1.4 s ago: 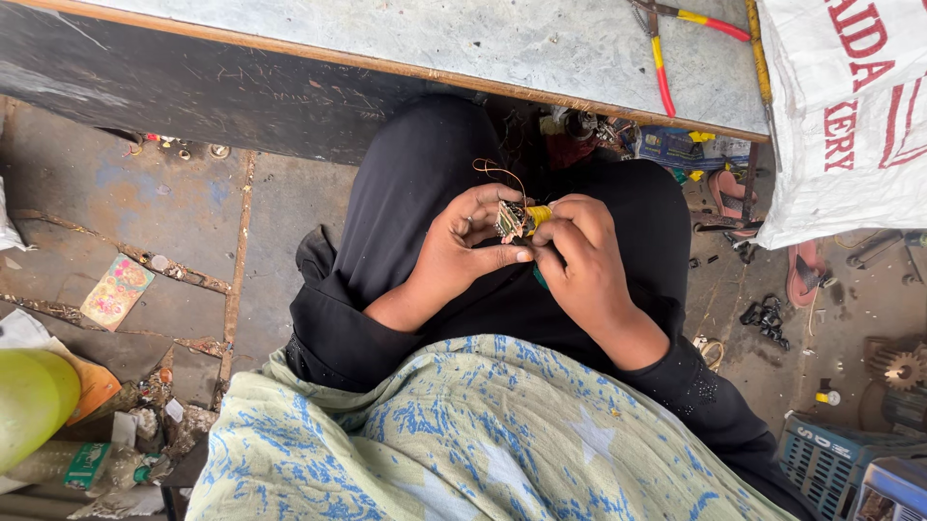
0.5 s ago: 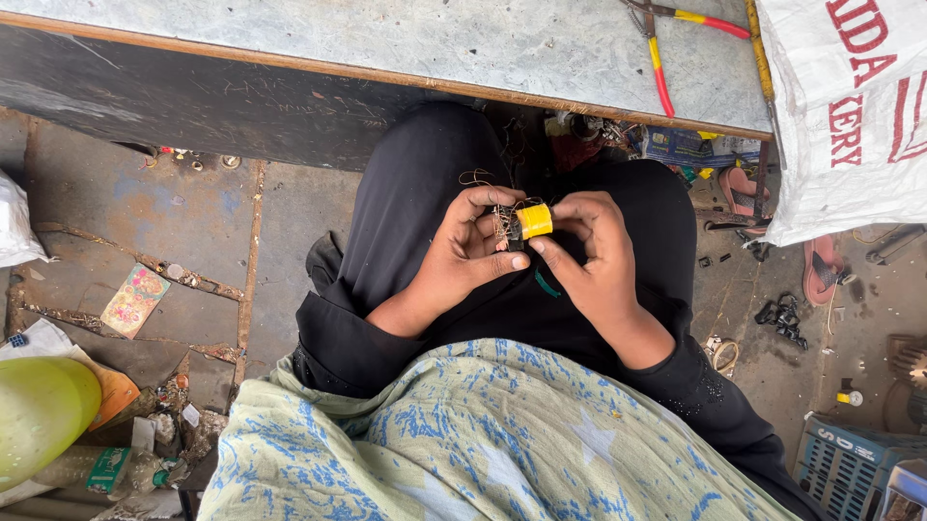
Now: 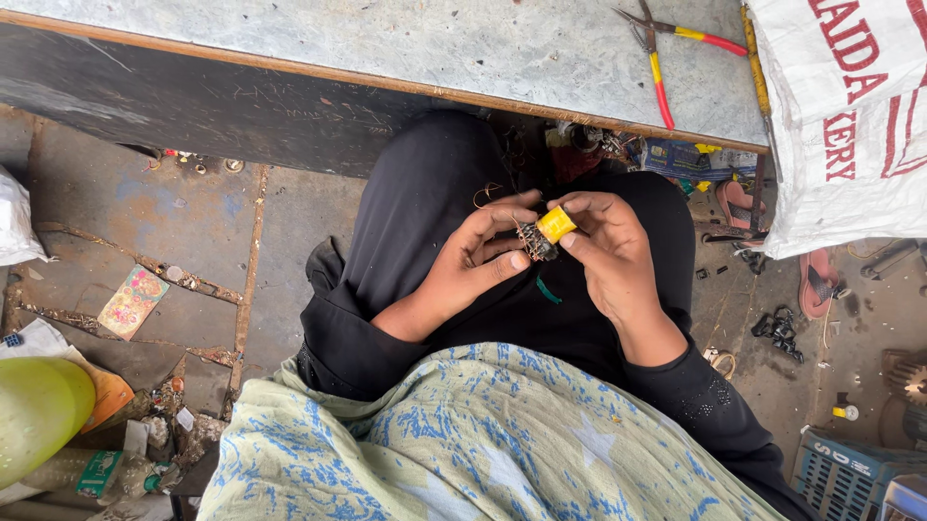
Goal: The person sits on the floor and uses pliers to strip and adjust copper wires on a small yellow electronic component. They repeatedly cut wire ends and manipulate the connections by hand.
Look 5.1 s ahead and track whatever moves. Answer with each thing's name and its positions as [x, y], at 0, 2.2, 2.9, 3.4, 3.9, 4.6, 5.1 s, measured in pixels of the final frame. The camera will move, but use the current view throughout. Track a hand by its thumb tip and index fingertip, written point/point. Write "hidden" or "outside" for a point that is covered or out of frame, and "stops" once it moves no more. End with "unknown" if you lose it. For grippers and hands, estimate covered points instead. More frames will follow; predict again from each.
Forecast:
small yellow transformer bobbin: [546, 232] hidden [659, 246] [640, 244] [546, 271] [523, 284] [537, 271]
copper wire: [494, 200] [544, 245] [510, 252] [442, 254] [450, 303] [437, 264] [458, 270]
left hand: [521, 260]/[529, 219] [471, 212]/[473, 210] [488, 264]/[451, 158] [443, 251]/[424, 234] [392, 312]/[366, 328] [432, 198]/[363, 155] [447, 279]/[428, 291]

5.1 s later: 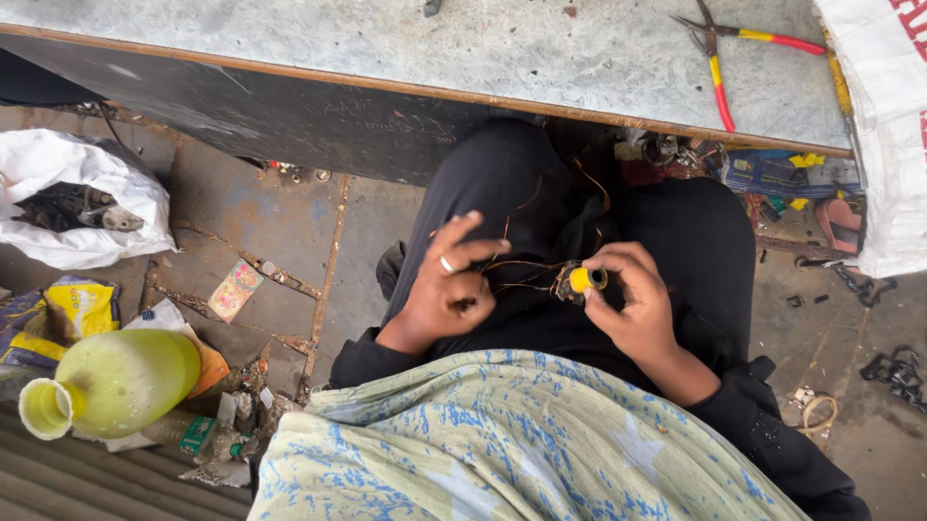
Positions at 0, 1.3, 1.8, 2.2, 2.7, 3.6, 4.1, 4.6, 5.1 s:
small yellow transformer bobbin: [581, 281] [512, 303] [551, 235] [565, 217] [602, 216] [609, 226] [606, 245] [631, 246] [612, 252]
copper wire: [500, 275] [477, 290] [504, 283] [528, 317] [465, 258] [464, 301] [526, 367] [514, 328] [494, 337]
left hand: [489, 283]/[470, 293] [471, 272]/[457, 278] [485, 277]/[507, 246] [524, 341]/[534, 313] [467, 262]/[466, 255] [469, 316]/[467, 295] [553, 394]/[586, 390] [529, 340]/[549, 323] [512, 359]/[487, 343]
right hand: [585, 291]/[585, 266] [522, 305]/[514, 282] [559, 249]/[562, 225] [573, 228]/[575, 204] [610, 226]/[626, 202] [619, 235]/[633, 215] [616, 256]/[629, 240] [636, 257]/[649, 239] [621, 265]/[630, 242]

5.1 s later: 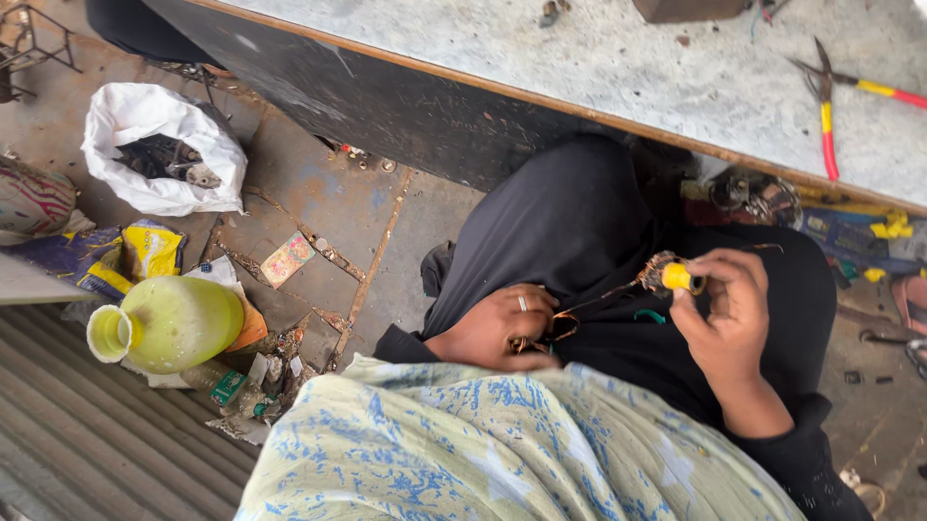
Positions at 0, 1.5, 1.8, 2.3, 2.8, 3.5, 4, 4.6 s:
small yellow transformer bobbin: [671, 275] [635, 232] [638, 231] [623, 253] [627, 250] [620, 260] [606, 244] [561, 190]
copper wire: [539, 333] [547, 224] [536, 283] [498, 256] [540, 243] [578, 265] [571, 261] [551, 253]
left hand: [553, 357]/[530, 337] [545, 238]/[565, 214] [541, 348]/[557, 272] [526, 247]/[512, 254] [563, 269]/[548, 218] [611, 292]/[623, 235] [590, 274]/[610, 226] [546, 203]/[551, 180]
right hand: [677, 290]/[692, 267] [643, 240]/[646, 219] [646, 241]/[649, 220] [631, 264]/[635, 244] [642, 259]/[653, 236] [633, 277]/[630, 227] [652, 254]/[662, 209] [634, 274]/[625, 267]

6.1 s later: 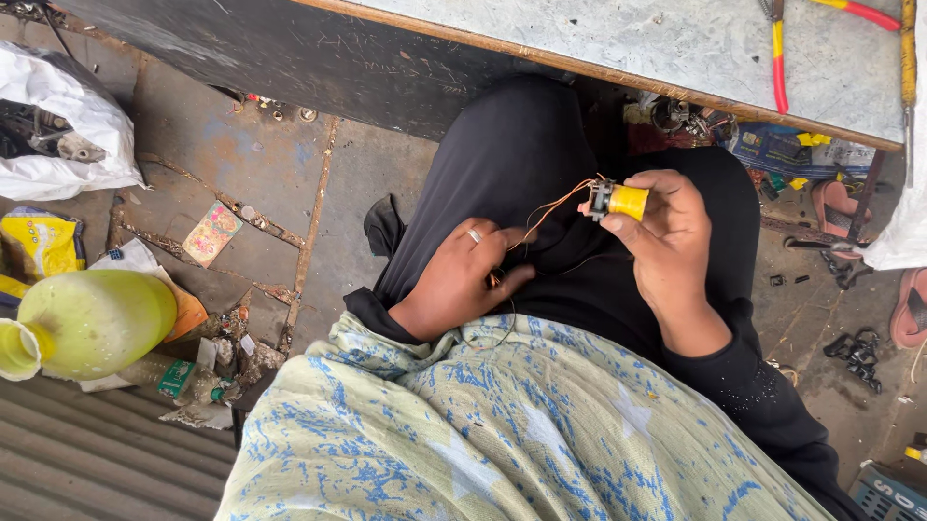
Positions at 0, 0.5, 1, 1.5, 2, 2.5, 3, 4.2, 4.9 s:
small yellow transformer bobbin: [617, 201] [613, 218] [636, 205] [639, 202] [588, 227] [604, 219] [604, 220] [555, 252] [610, 204]
copper wire: [510, 258] [530, 251] [472, 187] [527, 213] [497, 197] [502, 212] [521, 196] [501, 240] [565, 232]
left hand: [524, 278]/[521, 229] [560, 277]/[554, 241] [479, 170]/[465, 124] [544, 270]/[531, 190] [505, 181]/[480, 199] [490, 207]/[524, 180] [534, 228]/[514, 139] [508, 241]/[511, 201] [603, 233]/[612, 168]
right hand: [603, 221]/[626, 189] [608, 236]/[632, 203] [628, 224]/[650, 190] [628, 214]/[650, 188] [583, 247]/[600, 217] [594, 237]/[614, 208] [594, 239]/[617, 211] [549, 268]/[560, 241] [610, 224]/[625, 194]

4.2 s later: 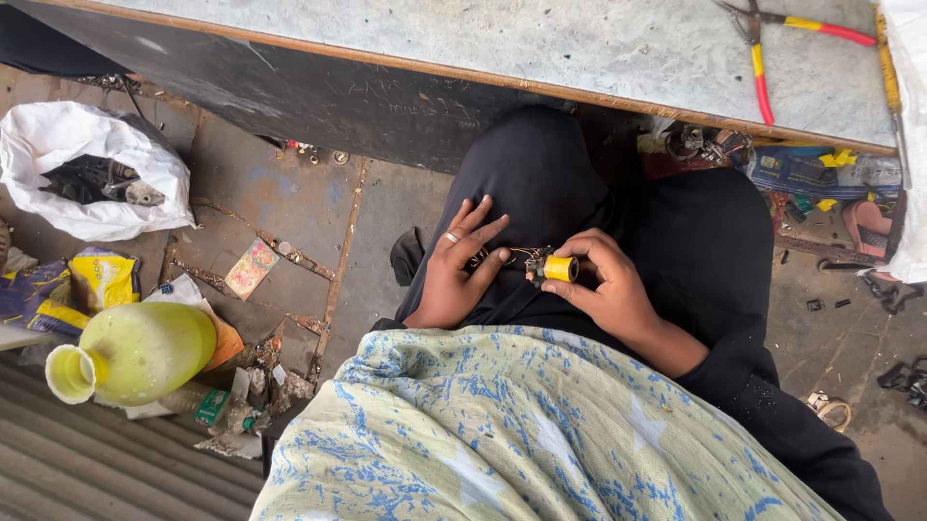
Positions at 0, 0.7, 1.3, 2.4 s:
small yellow transformer bobbin: [553, 268] [598, 219] [535, 189] [524, 210]
copper wire: [501, 258] [558, 246] [522, 241] [514, 254]
red and yellow handled pliers: [772, 38] [772, 38] [772, 38] [601, 242]
left hand: [509, 259]/[509, 221] [592, 246]/[598, 186] [532, 205]/[538, 168] [518, 211]/[532, 189]
right hand: [548, 284]/[557, 257] [601, 238]/[610, 208] [676, 135]/[755, 35] [588, 296]/[601, 223]

